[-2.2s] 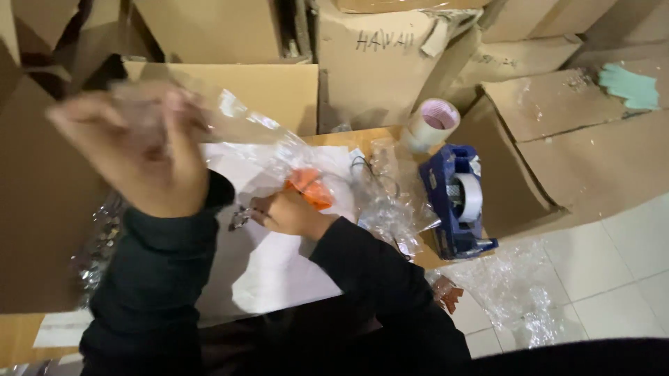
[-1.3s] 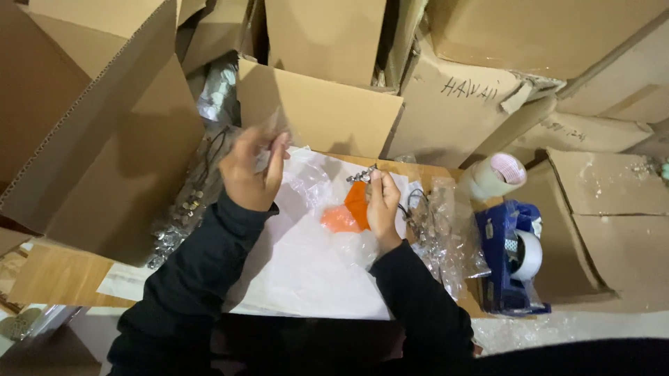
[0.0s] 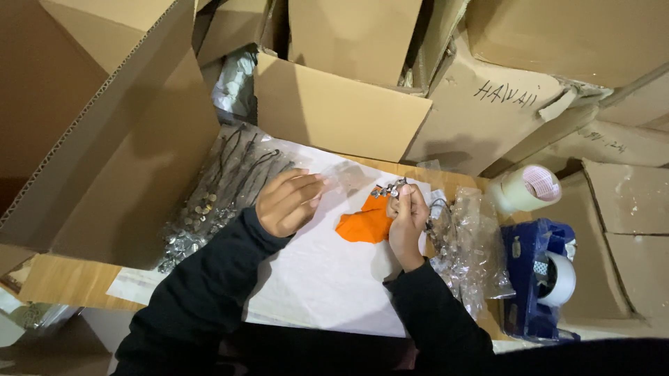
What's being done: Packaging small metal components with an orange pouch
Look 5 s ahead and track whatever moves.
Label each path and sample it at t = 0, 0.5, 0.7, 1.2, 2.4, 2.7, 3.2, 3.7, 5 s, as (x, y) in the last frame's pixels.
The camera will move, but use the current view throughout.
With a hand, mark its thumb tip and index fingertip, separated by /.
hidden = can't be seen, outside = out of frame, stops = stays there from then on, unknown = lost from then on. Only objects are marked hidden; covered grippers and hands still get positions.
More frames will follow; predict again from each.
clear plastic sleeve bag: (340, 182) (344, 190) (342, 190) (346, 208) (342, 206) (343, 201) (336, 204) (334, 202) (341, 207)
black cord necklace with silver charms: (392, 190) (385, 190) (384, 191) (387, 192) (371, 206) (373, 202) (360, 201) stops
left hand: (326, 197)/(321, 202) (367, 238)/(375, 235) (366, 220)/(366, 220) (351, 206)/(347, 210) (348, 204)/(341, 212) (355, 204)/(348, 212) (346, 199)/(339, 206) stops
right hand: (407, 188)/(396, 202) (395, 185)/(385, 200) (393, 186)/(384, 198) (392, 189)/(388, 200) (355, 210)/(370, 216) (362, 200)/(370, 213) (366, 199)/(368, 199) (366, 205)/(373, 191) (353, 205)/(358, 196)

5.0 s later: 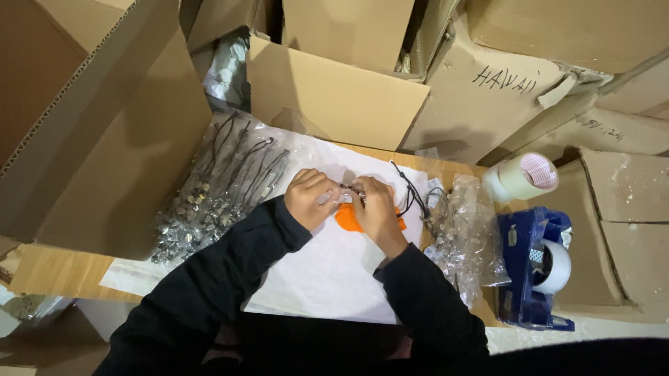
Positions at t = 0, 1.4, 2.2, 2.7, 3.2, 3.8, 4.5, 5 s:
clear plastic sleeve bag: (337, 194) (334, 189) (336, 191) (337, 191) (332, 185) (341, 177) (332, 170) (330, 169)
black cord necklace with silver charms: (352, 191) (359, 196) (360, 197) (356, 199) (348, 201) (360, 189) (339, 188) (336, 185)
left hand: (340, 186)/(333, 195) (332, 184)/(329, 193) (336, 185)/(335, 190) (336, 185)/(338, 189) (331, 186)/(335, 187) (342, 206)/(330, 180) (330, 173)/(334, 168) (336, 167)/(336, 161)
right hand: (349, 192)/(354, 184) (364, 197)/(359, 189) (359, 198)/(358, 192) (353, 200)/(353, 192) (340, 201)/(342, 195) (353, 190)/(367, 193) (342, 201)/(359, 187) (341, 201)/(344, 195)

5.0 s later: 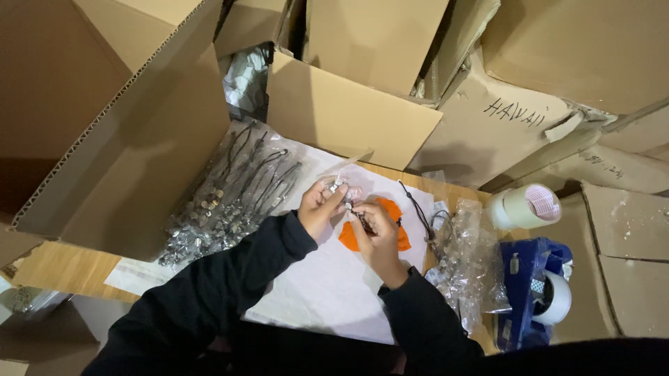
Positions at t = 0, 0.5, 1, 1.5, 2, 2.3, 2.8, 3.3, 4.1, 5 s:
clear plastic sleeve bag: (343, 185) (344, 189) (347, 191) (359, 193) (368, 217) (391, 218) (384, 241) (387, 237) (394, 238) (404, 216)
black cord necklace with silver charms: (348, 202) (354, 199) (359, 200) (373, 219) (387, 215) (421, 221) (413, 249) (417, 243) (420, 242) (420, 215)
left hand: (349, 184)/(349, 178) (354, 189)/(362, 195) (345, 200)/(332, 218) (360, 215)/(370, 195) (349, 219)/(355, 201) (354, 224)/(369, 216) (368, 257)/(359, 208) outside (446, 309)/(496, 201) (392, 212)/(406, 219)
right hand: (352, 218)/(355, 212) (366, 207)/(367, 203) (369, 208)/(366, 200) (369, 216)/(367, 211) (393, 223)/(387, 216) (430, 216)/(416, 205) (418, 248)/(414, 240) (426, 241)/(422, 232) (434, 240)/(428, 236) (436, 223)/(438, 215)

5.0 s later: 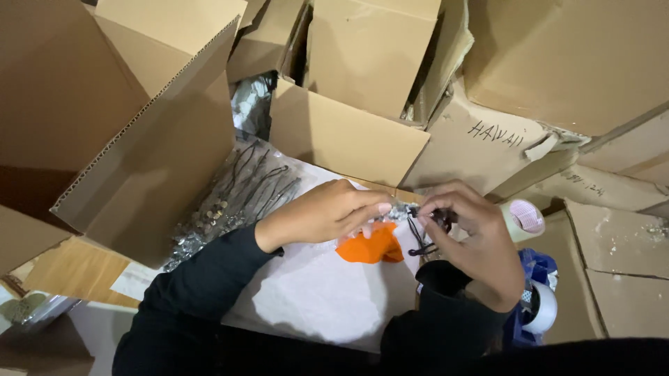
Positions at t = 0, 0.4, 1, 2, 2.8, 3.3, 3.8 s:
clear plastic sleeve bag: (392, 212) (392, 207) (397, 212) (413, 204) (400, 202) (396, 206) (391, 208)
black cord necklace with silver charms: (406, 211) (397, 204) (404, 206) (414, 205) (405, 201) (398, 205) (391, 207)
left hand: (381, 209)/(394, 216) (386, 201)/(405, 198) (392, 225)/(387, 236) (404, 221)/(403, 227) (404, 219)/(404, 195) (397, 217)/(405, 206) (397, 214)/(407, 203)
right hand: (420, 218)/(421, 211) (410, 199)/(408, 192) (419, 197)/(418, 197) (446, 193)/(443, 194) (432, 192)/(435, 184) (422, 196)/(420, 191) (408, 216)/(403, 198)

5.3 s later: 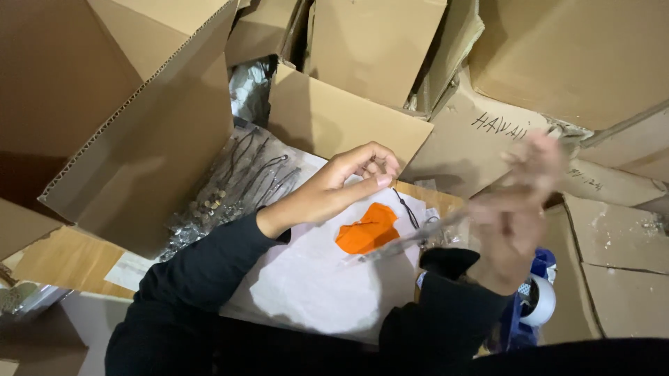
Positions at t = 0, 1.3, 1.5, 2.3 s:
clear plastic sleeve bag: (423, 235) (374, 208) (374, 212) (376, 205)
black cord necklace with silver charms: (408, 242) (366, 215) (362, 222) (362, 216)
left hand: (388, 180)/(396, 175) (396, 200)/(391, 176) (391, 191)/(392, 178) (380, 179)/(389, 172)
right hand: (482, 207)/(475, 213) (404, 180)/(413, 169) (415, 183)/(418, 176) (395, 237)/(387, 167)

